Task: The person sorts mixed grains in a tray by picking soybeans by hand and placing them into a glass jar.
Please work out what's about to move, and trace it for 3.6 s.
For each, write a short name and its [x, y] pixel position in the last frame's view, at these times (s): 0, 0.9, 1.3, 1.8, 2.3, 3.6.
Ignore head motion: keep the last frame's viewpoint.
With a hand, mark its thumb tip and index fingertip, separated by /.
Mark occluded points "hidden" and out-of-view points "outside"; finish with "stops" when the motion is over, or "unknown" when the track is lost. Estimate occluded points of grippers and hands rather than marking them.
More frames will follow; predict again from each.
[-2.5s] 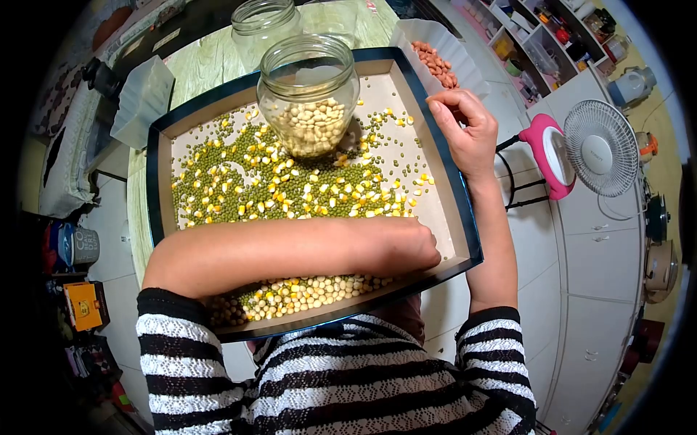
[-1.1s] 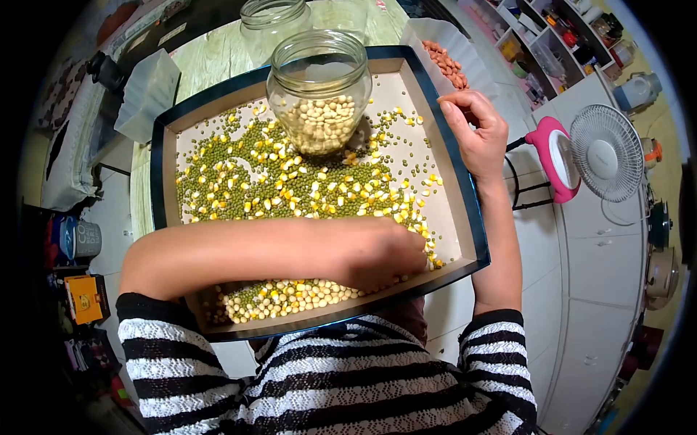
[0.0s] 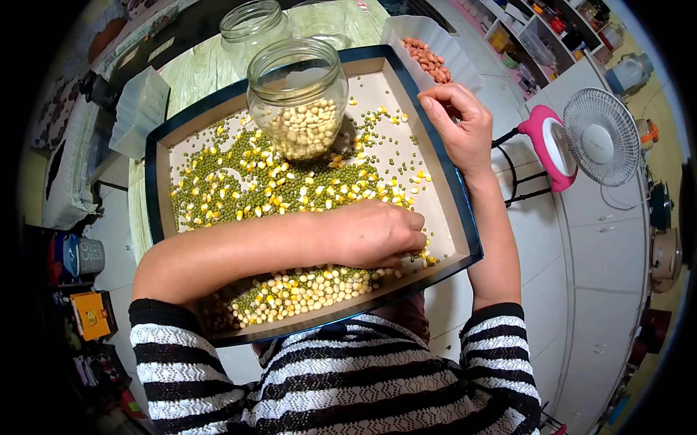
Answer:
left hand: [397, 264]/[406, 249] [406, 261]/[402, 256] [405, 255]/[402, 248] [392, 167]/[402, 154] [339, 108]/[360, 95] [391, 272]/[393, 265]

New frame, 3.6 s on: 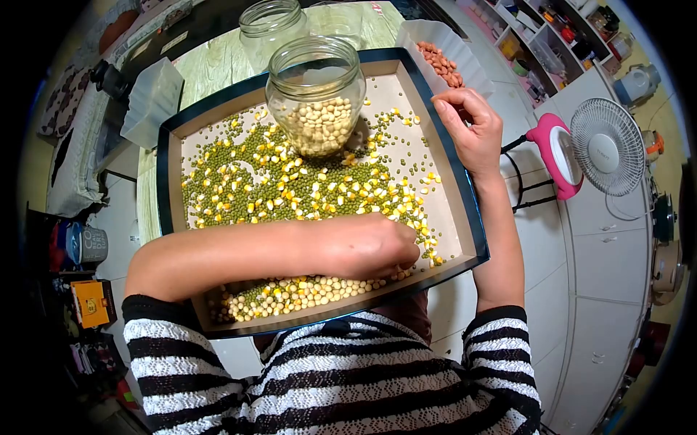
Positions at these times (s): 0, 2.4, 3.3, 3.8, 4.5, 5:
left hand: [398, 269]/[400, 262] [404, 262]/[405, 259] [332, 78]/[337, 61] [340, 275]/[352, 259] [352, 277]/[362, 267] [355, 281]/[355, 273]

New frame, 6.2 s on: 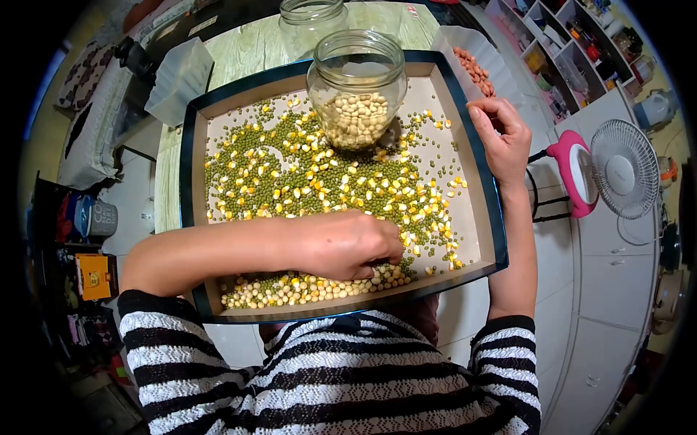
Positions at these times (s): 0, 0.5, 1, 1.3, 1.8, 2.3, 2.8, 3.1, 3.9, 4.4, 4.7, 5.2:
pinch of pale soybeans: hidden hidden hidden hidden [385, 222] [380, 201] [367, 36] hidden hidden hidden hidden hidden
left hand: [373, 277]/[391, 261] [382, 282]/[392, 270] [384, 279]/[385, 270] [385, 277]/[386, 270] [383, 227]/[386, 219] [374, 209]/[383, 206] [358, 47]/[363, 35] [389, 204]/[406, 189] [396, 266]/[412, 262] [379, 268]/[395, 262] [390, 278]/[394, 271] [390, 280]/[396, 271]

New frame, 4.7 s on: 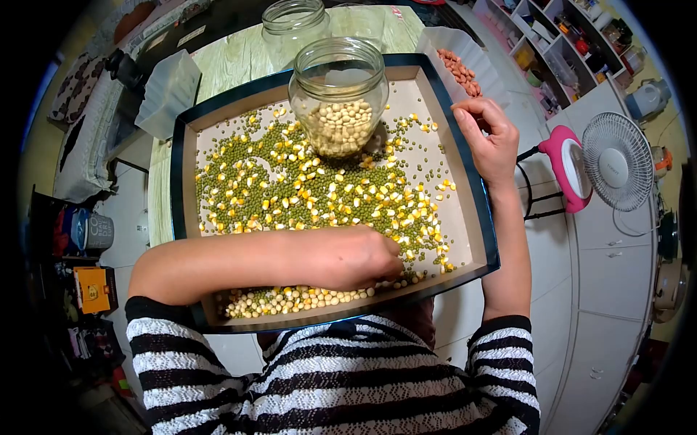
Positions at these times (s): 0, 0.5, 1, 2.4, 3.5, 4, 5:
left hand: [380, 284]/[384, 276] [381, 285]/[387, 275] [387, 296]/[382, 291] [337, 59]/[346, 46] [407, 285]/[418, 279] [406, 270]/[410, 265] [353, 70]/[354, 60]

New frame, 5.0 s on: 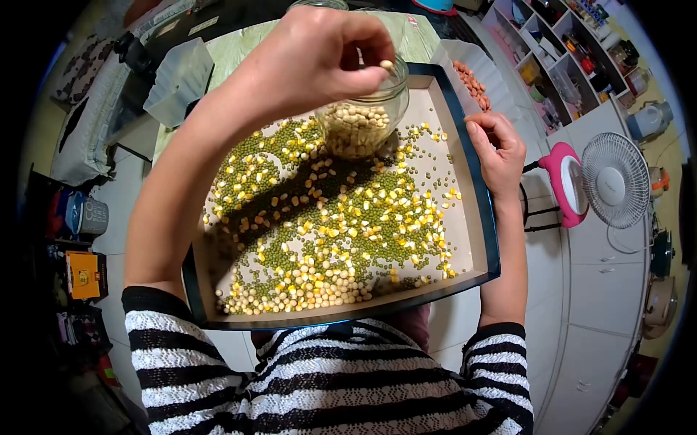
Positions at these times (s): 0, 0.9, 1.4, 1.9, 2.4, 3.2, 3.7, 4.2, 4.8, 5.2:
pinch of pale soybeans: hidden hidden hidden [338, 260] [344, 275] hidden hidden hidden hidden hidden
pinch of pale soybeans: hidden hidden hidden hidden hidden hidden [320, 270] [327, 275] [350, 253] [355, 186]
left hand: [381, 73]/[381, 64] [417, 285]/[417, 280] [381, 270]/[385, 265] [336, 273]/[347, 267] [340, 280]/[343, 274] [355, 72]/[358, 59] [315, 282]/[327, 266] [323, 285]/[328, 272] [351, 264]/[354, 253] [365, 194]/[368, 185]

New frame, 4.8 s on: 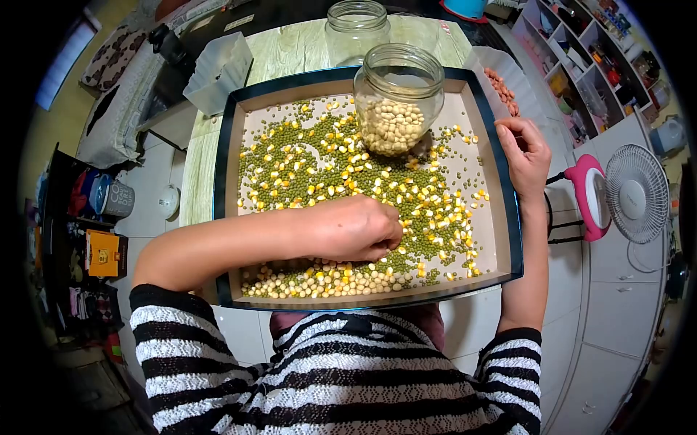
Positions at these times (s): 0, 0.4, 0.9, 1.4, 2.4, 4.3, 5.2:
pinch of pale soybeans: [383, 244] [396, 176] hidden hidden hidden hidden hidden
left hand: [384, 254]/[387, 243] [405, 184]/[408, 175] [407, 73]/[418, 58] [368, 280]/[382, 270] [418, 57]/[421, 46] [384, 259]/[393, 254] [397, 255]/[422, 243]

